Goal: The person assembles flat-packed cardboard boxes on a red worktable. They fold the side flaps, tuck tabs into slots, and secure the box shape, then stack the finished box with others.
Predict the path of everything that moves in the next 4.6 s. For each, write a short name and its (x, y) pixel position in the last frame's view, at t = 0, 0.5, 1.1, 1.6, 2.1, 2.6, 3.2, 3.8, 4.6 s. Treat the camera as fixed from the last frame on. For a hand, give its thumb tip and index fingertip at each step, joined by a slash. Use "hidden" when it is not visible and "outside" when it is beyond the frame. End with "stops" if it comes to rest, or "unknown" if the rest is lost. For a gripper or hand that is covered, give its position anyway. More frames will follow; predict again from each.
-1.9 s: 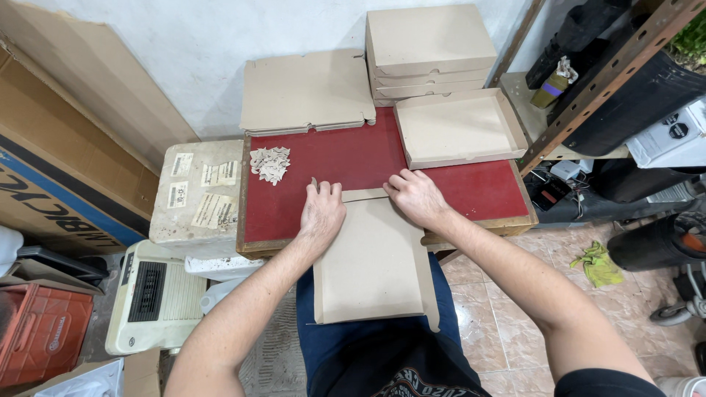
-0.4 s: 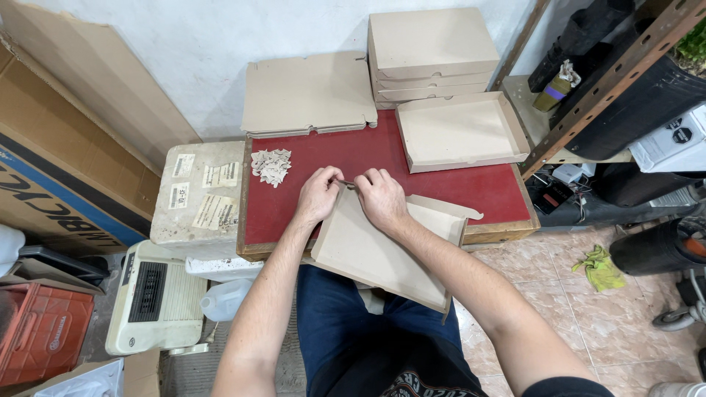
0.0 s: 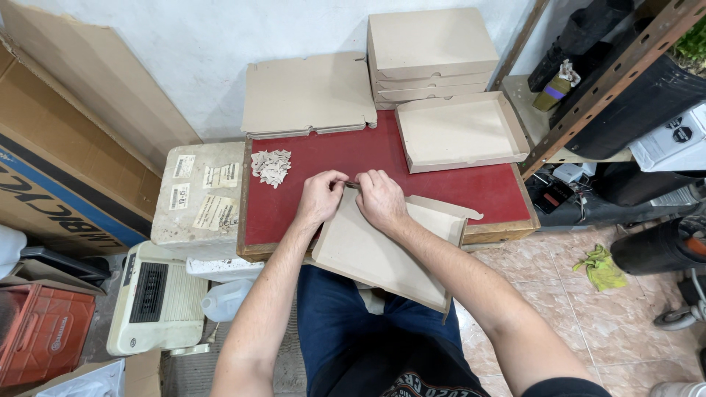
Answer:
brown cardboard box lid: (386, 249) (385, 249) (353, 235) (344, 262) (362, 267) (361, 267) stops
left hand: (341, 184)/(348, 178) (339, 183)/(345, 178) (301, 189)/(306, 189) (341, 199)/(340, 199) (342, 202)/(333, 198) (332, 186)/(341, 174) (335, 183)/(346, 181) (338, 195)/(349, 183) (347, 192)/(353, 190)
right hand: (364, 193)/(360, 182) (364, 193)/(360, 182) (384, 188)/(382, 186) (358, 190)/(361, 191) (357, 189)/(359, 186) (361, 189)/(356, 189) (360, 190)/(360, 188) (362, 199)/(360, 194) (364, 194)/(358, 175)

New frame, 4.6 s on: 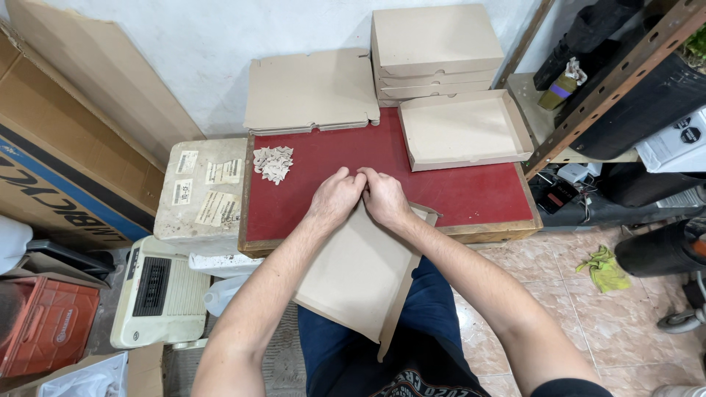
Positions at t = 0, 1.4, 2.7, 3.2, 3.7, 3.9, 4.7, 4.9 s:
brown cardboard box lid: (359, 267) (358, 262) (355, 265) (367, 265) (393, 255) (394, 241) stops
left hand: (350, 189)/(356, 187) (347, 181)/(352, 182) (348, 183)/(351, 182) (339, 194)/(343, 193) (345, 188)/(351, 180) (341, 183)/(345, 175) (354, 185)/(358, 185) (351, 168)/(351, 176)
right hand: (367, 191)/(361, 172) (365, 185)/(361, 169) (361, 188)/(364, 188) (359, 188)/(362, 190) (359, 190)/(363, 176) stops

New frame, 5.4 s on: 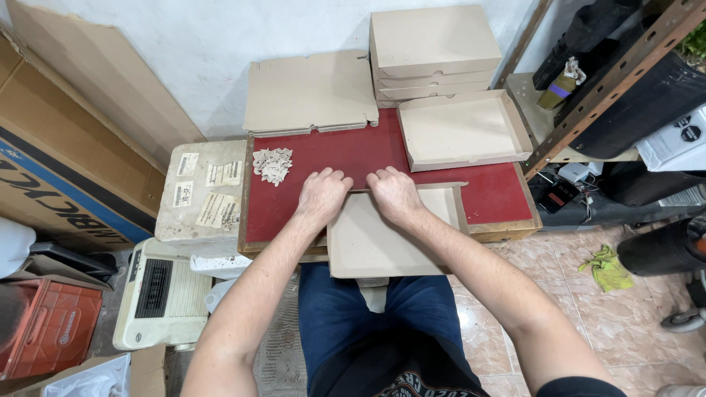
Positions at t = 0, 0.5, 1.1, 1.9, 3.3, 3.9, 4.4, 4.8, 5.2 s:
brown cardboard box lid: (393, 233) (371, 239) (360, 254) (374, 255) (378, 258) (370, 238) (346, 98) (383, 100) (414, 117)
brown cardboard box base tray: (463, 130) (463, 130) (463, 130) (463, 130) (463, 130) (462, 126) (438, 160) (449, 180) (449, 180)
left hand: (343, 189)/(343, 192) (329, 198)/(330, 200) (338, 205)/(335, 207) (341, 183)/(349, 175) (351, 182)/(360, 177) (323, 174)/(326, 181) (274, 132)/(270, 120) (297, 126)/(290, 108) (341, 131)/(333, 110)
right hand: (374, 189)/(376, 187) (391, 184)/(392, 188) (379, 191)/(384, 176) (363, 180)/(364, 182) (373, 185)/(376, 184) (404, 150)/(402, 145) (391, 200)/(379, 199) (481, 99)/(480, 87) (493, 101)/(496, 77)

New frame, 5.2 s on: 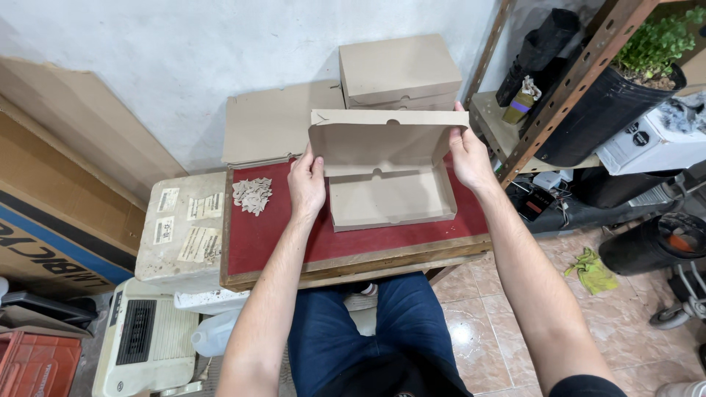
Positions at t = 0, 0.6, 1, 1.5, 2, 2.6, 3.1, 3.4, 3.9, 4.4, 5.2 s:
brown cardboard box lid: (386, 141) (395, 162) (399, 173) (397, 180) (394, 177) (401, 173) (399, 172) (399, 173) (394, 173) (385, 182) (387, 177)
brown cardboard box base tray: (390, 195) (390, 195) (390, 195) (390, 195) (390, 195) (390, 195) (390, 195) (390, 195) (413, 203) (396, 210) (418, 201)
left hand: (318, 158)/(310, 138) (318, 159)/(323, 144) (329, 185)/(333, 162) (367, 215)/(343, 180) (354, 206)/(330, 182) (354, 208)/(342, 191) (356, 209)/(339, 198) (354, 209)/(341, 203) (349, 212)/(345, 208) (450, 214)/(458, 189) (451, 203)/(454, 202)
right hand: (457, 123)/(458, 101) (463, 143)/(458, 119) (455, 180)/(446, 155) (437, 206)/(445, 161) (435, 204)/(446, 153) (452, 185)/(456, 157) (455, 185)/(457, 165) (451, 186)/(459, 165) (445, 194)/(455, 171) (446, 209)/(450, 187) (453, 216)/(451, 208)

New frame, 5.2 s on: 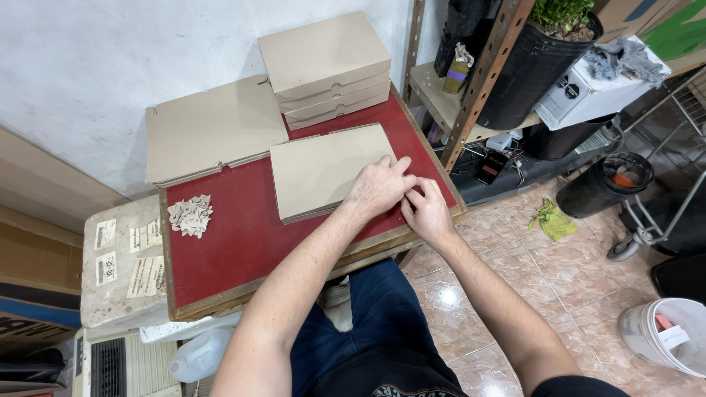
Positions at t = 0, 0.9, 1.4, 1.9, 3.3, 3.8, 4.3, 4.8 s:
brown cardboard box lid: (333, 170) (326, 172) (324, 172) (320, 172) (293, 184) stops
brown cardboard box base tray: (329, 210) (326, 214) (321, 214) (317, 214) (291, 226) (283, 227) stops
left hand: (402, 185)/(404, 184) (398, 180)/(400, 175) (391, 181)/(398, 172) (367, 197)/(365, 199) (347, 219)/(347, 216) (341, 214)/(344, 212) stops
right hand: (406, 198)/(403, 191) (405, 197)/(400, 193) (402, 195)/(400, 183) (394, 190)/(389, 182) (359, 211)/(363, 199) (374, 209)/(358, 193) (362, 205)/(365, 204) (364, 206)/(366, 206)

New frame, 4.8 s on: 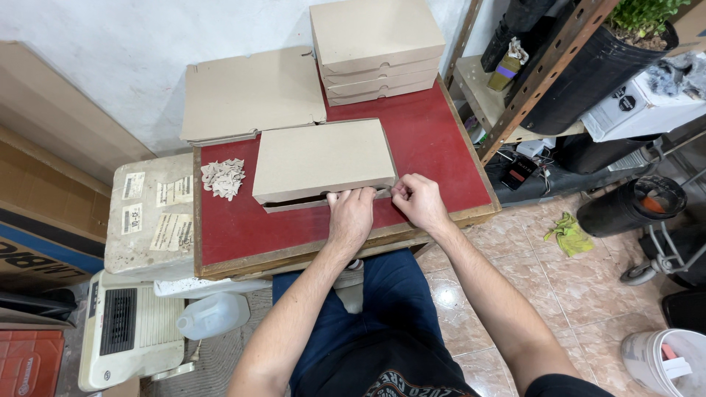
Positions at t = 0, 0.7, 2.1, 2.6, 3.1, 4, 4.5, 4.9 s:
brown cardboard box base tray: (320, 202) (320, 204) (338, 192) (338, 191) (345, 191) (313, 200) stops
left hand: (373, 194)/(372, 196) (376, 199)/(377, 198) (276, 199)/(267, 190) (282, 196)/(272, 195) (300, 198)/(293, 195) (384, 178)/(394, 173) (391, 173)/(396, 169) (390, 174)/(392, 169)
right hand: (395, 193)/(397, 193) (395, 194)/(394, 190) (401, 170)/(402, 157) (400, 171)/(400, 158) (398, 177)/(395, 161) (393, 186)/(386, 180) stops

